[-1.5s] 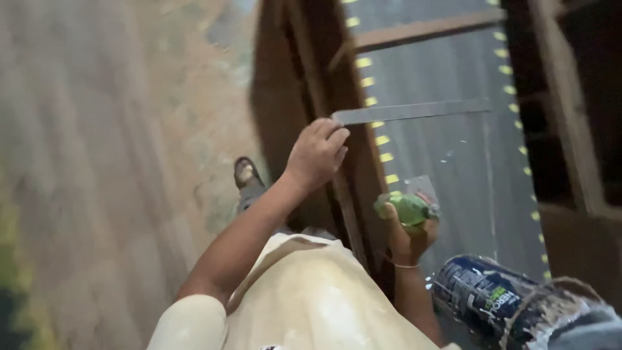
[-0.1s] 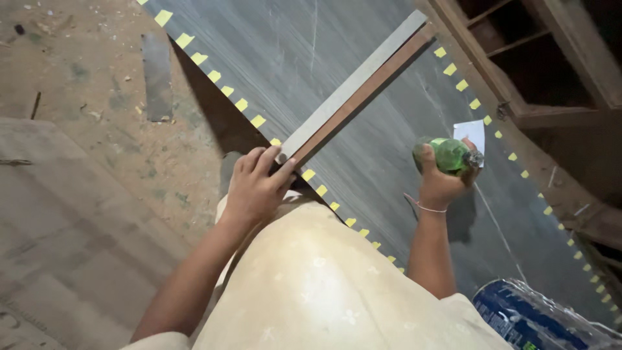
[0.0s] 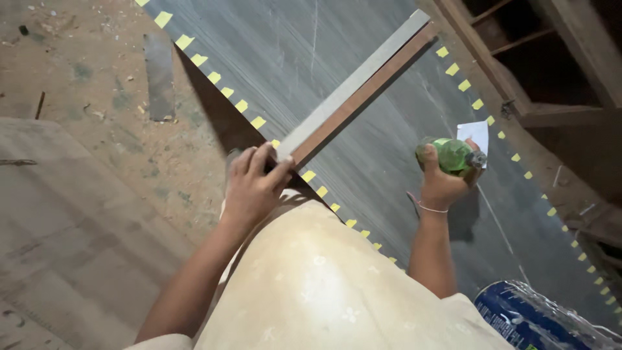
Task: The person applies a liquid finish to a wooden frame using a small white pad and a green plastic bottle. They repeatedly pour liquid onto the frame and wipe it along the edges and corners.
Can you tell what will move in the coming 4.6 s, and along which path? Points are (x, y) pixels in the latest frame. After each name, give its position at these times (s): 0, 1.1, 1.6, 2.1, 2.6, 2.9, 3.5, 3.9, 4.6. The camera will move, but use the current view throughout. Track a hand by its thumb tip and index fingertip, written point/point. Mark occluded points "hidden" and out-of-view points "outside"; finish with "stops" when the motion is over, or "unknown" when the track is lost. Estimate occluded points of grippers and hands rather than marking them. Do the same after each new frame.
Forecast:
green plastic bottle: (450, 156) (450, 151) (449, 150) (452, 149) (422, 121) (386, 112) (381, 106) (430, 68) (480, 27)
small white card pad: (473, 140) (472, 143) (470, 143) (470, 138) (434, 92) (401, 89) (390, 82) (442, 42) outside
long gray laminate strip: (352, 86) (366, 71) (369, 84) (373, 82) (375, 82) (377, 82) (360, 99) stops
left hand: (289, 177)/(288, 156) (315, 131)/(310, 122) (317, 146)/(316, 139) (326, 143)/(324, 138) (324, 140)/(325, 134) (322, 141)/(320, 140) (303, 168)/(295, 163) (269, 183)/(263, 177) (270, 190)/(266, 186)
right hand: (429, 145)/(468, 142) (422, 159)/(457, 150) (420, 157)/(455, 151) (426, 153)/(457, 146) (415, 134)/(437, 102) (401, 129)/(397, 98) (400, 114)/(400, 104) (447, 70)/(446, 65) (494, 44)/(495, 18)

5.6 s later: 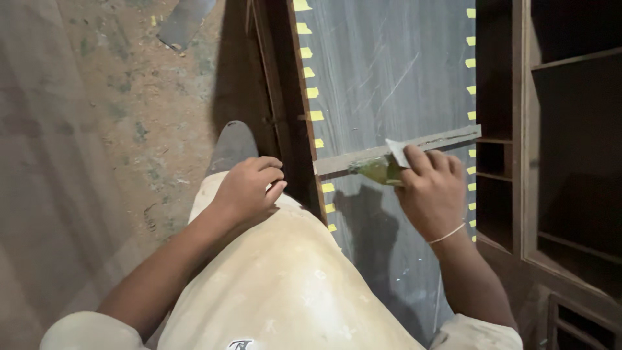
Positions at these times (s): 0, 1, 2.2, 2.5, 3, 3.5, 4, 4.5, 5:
green plastic bottle: (384, 170) (441, 159) (467, 158) (429, 96) (410, 82) stops
small white card pad: (398, 152) (462, 145) (483, 139) (440, 71) (450, 108) (476, 150) (491, 133) (489, 135) (496, 131)
left hand: (281, 184)/(279, 181) (283, 185)/(280, 179) (284, 174)/(282, 166) (321, 166)/(320, 158) (340, 171)/(340, 162) (356, 177)/(361, 152) (354, 171)/(355, 161) stops
right hand: (399, 181)/(405, 173) (458, 169)/(461, 165) (446, 169)/(473, 146) (403, 112)/(416, 93) (445, 121)/(454, 106) (475, 154)/(500, 144) (493, 137)/(497, 130) (488, 139)/(491, 132) (494, 133)/(497, 128)

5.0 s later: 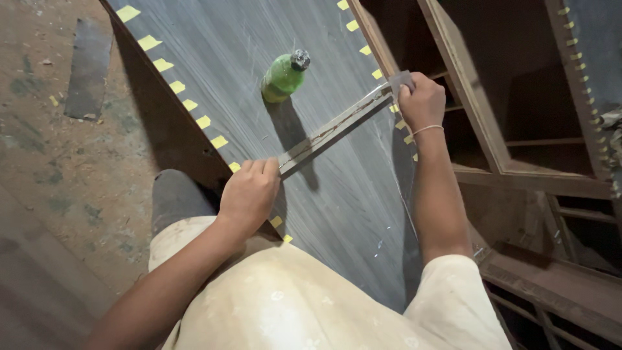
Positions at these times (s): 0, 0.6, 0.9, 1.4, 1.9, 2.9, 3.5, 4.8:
small white card pad: (401, 84) (391, 84) (399, 79) (399, 79) (395, 80) (398, 89) (400, 92) (365, 111)
right hand: (400, 87)/(401, 81) (395, 85)/(398, 81) (397, 82)/(399, 78) (401, 85)/(401, 81) (398, 83)/(398, 80) (399, 94)/(399, 87) (403, 93)/(400, 85) (369, 106)/(374, 110)

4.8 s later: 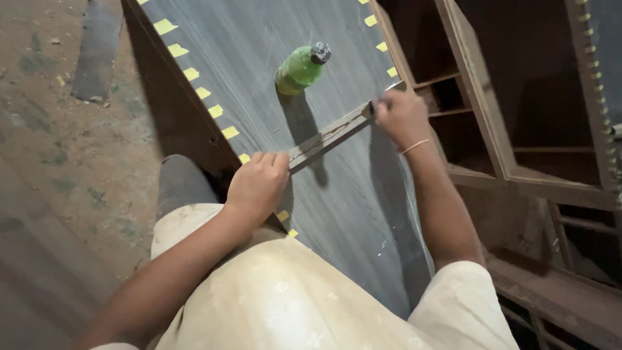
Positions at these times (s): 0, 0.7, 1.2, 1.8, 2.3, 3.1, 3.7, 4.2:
small white card pad: (377, 107) (406, 87) (353, 122) (364, 128) (364, 119) (394, 105) (393, 103) (387, 102)
right hand: (381, 102)/(386, 106) (401, 92)/(403, 88) (358, 127)/(354, 119) (372, 135)/(370, 127) (381, 127)/(373, 115) (393, 118)/(394, 106) (393, 113)/(393, 104) (388, 108)/(384, 97)

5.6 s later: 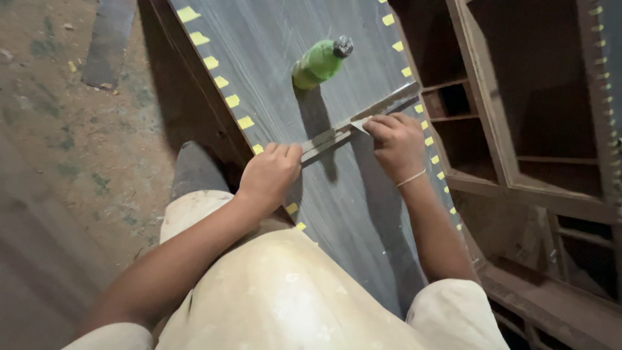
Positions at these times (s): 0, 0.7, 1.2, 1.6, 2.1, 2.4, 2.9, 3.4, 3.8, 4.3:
small white card pad: (363, 124) (414, 96) (353, 131) (356, 129) (329, 146) (363, 123) (345, 132) (352, 137) (380, 115) (306, 160)
left hand: (295, 166)/(292, 162) (294, 166)/(293, 163) (292, 167)/(292, 161) (270, 191)/(262, 170) (270, 183)/(263, 173) (270, 184)/(264, 173) (271, 185)/(263, 175) (271, 182)/(264, 172) stops
right hand: (375, 132)/(365, 126) (415, 99)/(412, 91) (359, 137)/(353, 125) (357, 134)/(352, 122) (331, 153)/(328, 143) (360, 128)/(358, 120) (345, 135)/(343, 131) (361, 149)/(352, 134) (383, 120)/(376, 109) (311, 166)/(306, 153)

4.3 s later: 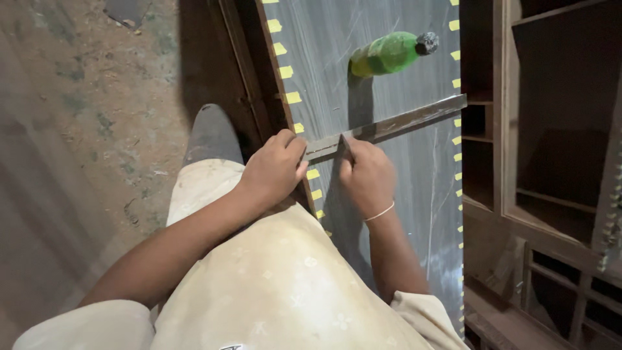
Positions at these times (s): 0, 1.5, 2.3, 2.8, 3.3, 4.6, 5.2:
green plastic bottle: (391, 53) (391, 53) (353, 100) (380, 98) (348, 86) (347, 50) (347, 50)
small white card pad: (346, 148) (414, 168) (419, 186) (419, 183) (420, 184) (364, 143) (390, 133)
left hand: (305, 166)/(302, 147) (359, 49)/(363, 90) (359, 128)/(345, 78) (380, 131)/(370, 73) (349, 64)/(342, 86) (310, 161)/(307, 156) (310, 158)/(309, 154)
right hand: (350, 154)/(348, 140) (417, 172)/(418, 163) (423, 190)/(424, 183) (422, 187)/(423, 179) (423, 187)/(424, 178) (374, 155)/(369, 150) (391, 136)/(392, 125)

